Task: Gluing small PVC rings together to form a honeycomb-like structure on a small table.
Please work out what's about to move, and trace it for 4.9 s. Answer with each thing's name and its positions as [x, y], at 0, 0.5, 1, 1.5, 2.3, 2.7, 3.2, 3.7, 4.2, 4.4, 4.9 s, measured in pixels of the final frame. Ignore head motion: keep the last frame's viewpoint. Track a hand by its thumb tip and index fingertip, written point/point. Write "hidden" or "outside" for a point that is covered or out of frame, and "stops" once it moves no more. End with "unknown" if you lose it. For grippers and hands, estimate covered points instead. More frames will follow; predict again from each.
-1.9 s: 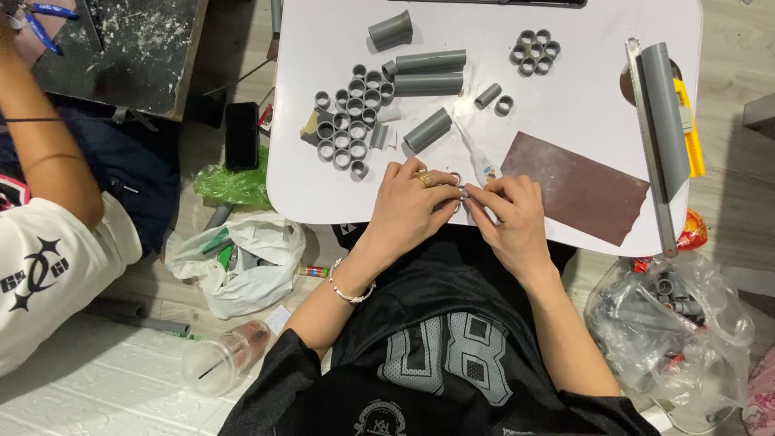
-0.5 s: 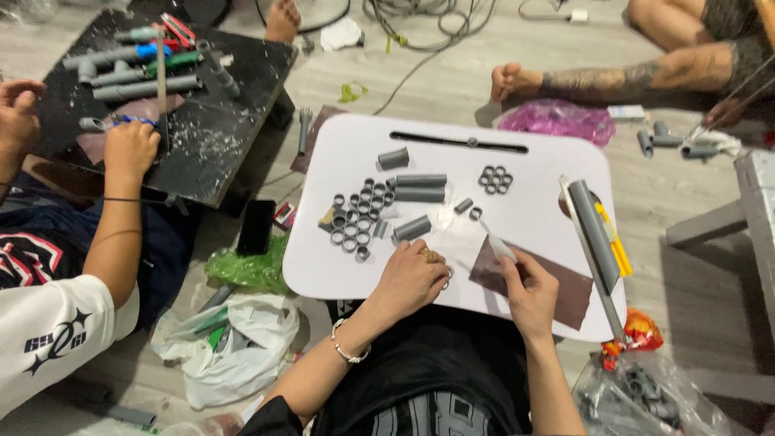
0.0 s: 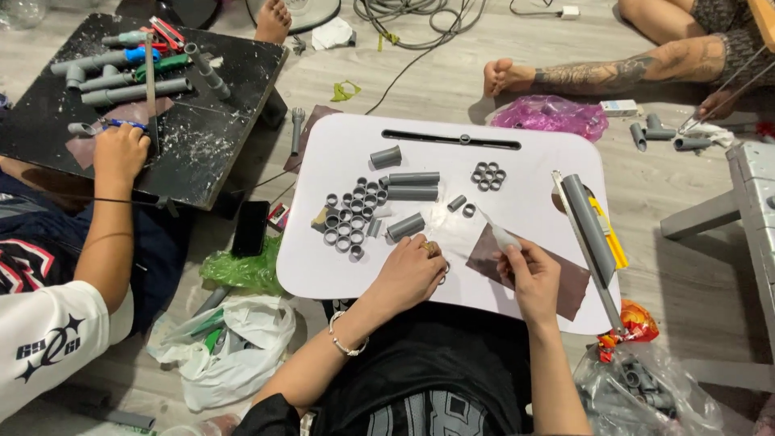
white glue bottle with thin nozzle: [504, 239] [515, 269] [515, 272] [514, 272] [515, 271] [511, 270] [498, 269] [493, 273] [501, 271] stops
left hand: [442, 273]/[439, 270] [440, 277]/[437, 274] [441, 284]/[437, 278] [443, 290]/[441, 276] [438, 294]/[437, 259] [442, 291]/[442, 270] [444, 288]/[443, 272] stops
right hand: [510, 247]/[504, 240] [531, 261]/[520, 260] [530, 265]/[519, 264] [529, 265]/[519, 263] [531, 265]/[520, 263] [527, 263]/[516, 261] [506, 260]/[501, 262] [501, 265]/[496, 266] [513, 263]/[505, 264] stops

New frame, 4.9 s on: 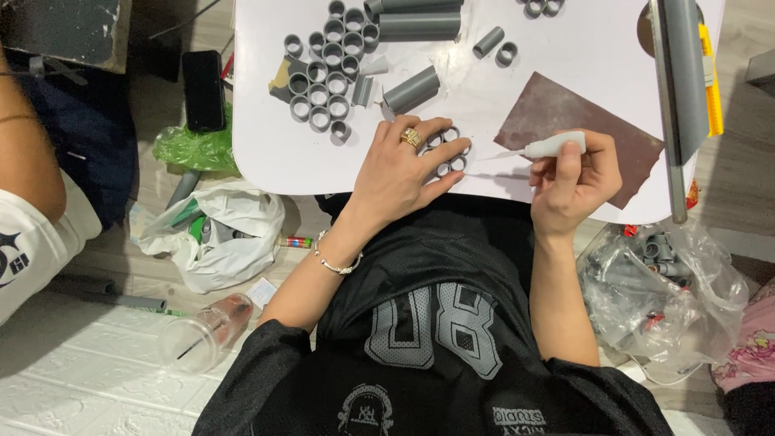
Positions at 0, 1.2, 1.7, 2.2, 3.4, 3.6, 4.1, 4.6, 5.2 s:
white glue bottle with thin nozzle: [551, 147] [535, 152] [548, 149] [555, 148] [546, 151] [540, 154] [531, 161] stops
small honeycomb cluster of gray PVC rings: [446, 150] [445, 153] [448, 158] [451, 160] stops
left hand: [465, 170]/[464, 143] [468, 170]/[463, 147] [440, 158]/[451, 149] [450, 151]/[456, 151] [455, 155]/[453, 148] [453, 155]/[452, 151] [455, 154]/[449, 154] [459, 154]/[454, 150] [455, 155]/[464, 134]
right hand: [577, 137]/[561, 138] [552, 145]/[545, 140] [572, 140]/[556, 138] [578, 139]/[560, 138] [564, 150]/[563, 146] [557, 151]/[557, 148] [545, 160]/[548, 152] stops

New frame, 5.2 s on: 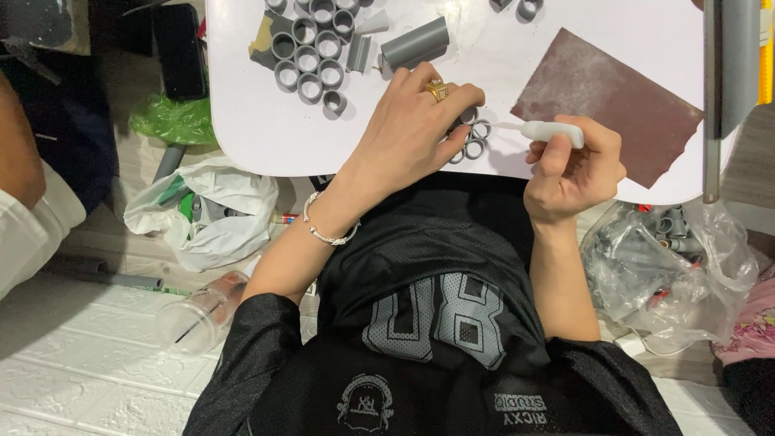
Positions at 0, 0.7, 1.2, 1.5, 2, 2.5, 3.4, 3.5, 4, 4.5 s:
white glue bottle with thin nozzle: [549, 132] [542, 130] [541, 130] [542, 130] [544, 130] [583, 127] [543, 123] [544, 123] [595, 95] [612, 79]
small honeycomb cluster of gray PVC rings: [465, 134] [467, 134] [468, 134] [467, 134] [467, 134] [462, 135] [465, 135] [464, 135] [472, 119] [474, 109]
left hand: [463, 127]/[474, 103] [465, 130]/[473, 101] [466, 129]/[472, 100] [464, 129]/[473, 101] [464, 129]/[473, 101] [461, 127]/[469, 103] [463, 124]/[460, 115] [463, 123]/[456, 118] [468, 112]/[466, 104] [472, 101]/[471, 95]
right hand: [562, 132]/[567, 121] [555, 129]/[559, 123] [555, 131]/[559, 123] [555, 131]/[561, 123] [559, 132]/[562, 123] [610, 127]/[602, 125] [558, 123]/[562, 117] [560, 124]/[564, 118] [638, 89]/[596, 96] [656, 66]/[621, 74]

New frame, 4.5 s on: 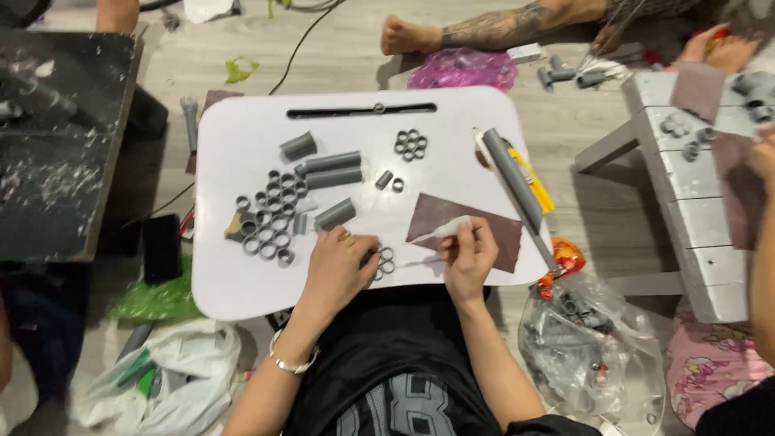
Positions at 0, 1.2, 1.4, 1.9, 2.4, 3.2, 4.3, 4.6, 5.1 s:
white glue bottle with thin nozzle: [449, 229] [454, 241] [454, 242] [455, 244] [450, 250] [431, 258] [439, 266] [432, 268] [425, 263]
small honeycomb cluster of gray PVC rings: [379, 260] [375, 274] [371, 271] [376, 277] [371, 275] [376, 277] stops
left hand: [376, 256]/[375, 252] [401, 279]/[361, 264] [382, 281]/[367, 259] [387, 289]/[382, 269] [393, 287]/[379, 256] stops
right hand: [466, 219]/[453, 225] [467, 237]/[460, 239] [467, 237]/[461, 240] [468, 239]/[461, 240] [464, 245]/[459, 247] [440, 253]/[440, 252] [451, 262]/[451, 257] [440, 266]/[444, 258] [432, 260]/[436, 254]

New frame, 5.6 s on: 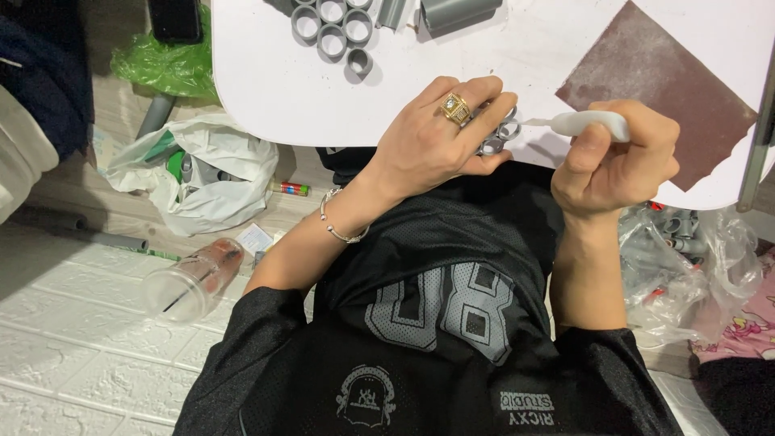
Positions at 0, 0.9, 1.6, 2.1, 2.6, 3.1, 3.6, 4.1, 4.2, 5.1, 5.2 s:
white glue bottle with thin nozzle: [584, 124] [581, 124] [556, 138] [549, 139] [544, 141] [544, 137] [545, 140] [545, 138] [545, 137] [569, 126] [569, 125]
right hand: [605, 122]/[611, 111] [600, 121]/[603, 109] [563, 131]/[577, 124] [552, 132]/[563, 125] [547, 130]/[552, 126] [549, 127]/[557, 122] [551, 130]/[559, 125] [550, 129]/[558, 124] [550, 128]/[562, 123] [581, 121]/[592, 107] [580, 120]/[590, 107]

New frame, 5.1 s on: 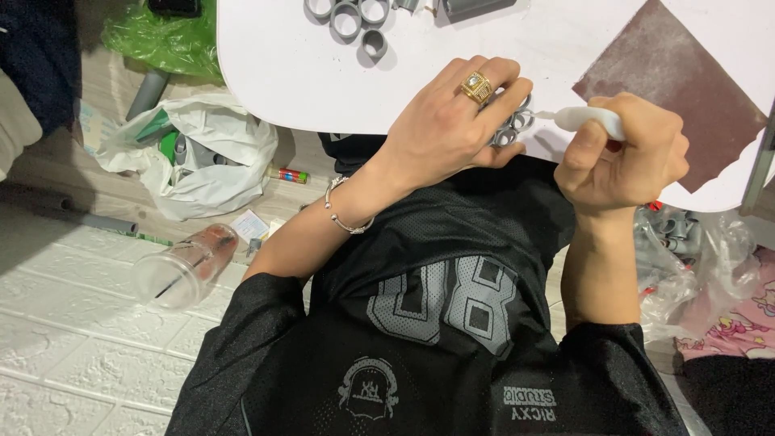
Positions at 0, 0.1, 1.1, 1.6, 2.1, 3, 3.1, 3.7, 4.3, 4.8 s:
white glue bottle with thin nozzle: [584, 119] [583, 118] [619, 112] [628, 109] [674, 94] [737, 166] [736, 194] [676, 223] [677, 219] outside
small honeycomb cluster of gray PVC rings: [507, 119] [508, 118] [502, 120] [501, 118] [499, 118] [508, 143] [513, 155] [509, 167] [523, 157] [497, 113]
left hand: [517, 137]/[524, 81] [517, 137]/[525, 81] [513, 133]/[519, 82] [513, 138]/[516, 82] [518, 155]/[523, 84] [470, 88]/[559, 140] [485, 104]/[560, 158] [505, 153]/[558, 165] [512, 140]/[569, 151] [480, 54]/[538, 97]
right hand: [597, 113]/[608, 100] [596, 113]/[606, 99] [644, 117]/[647, 100] [667, 109]/[655, 100] [715, 85]/[686, 90] outside outside [721, 243]/[737, 218] [705, 241]/[731, 216] outside

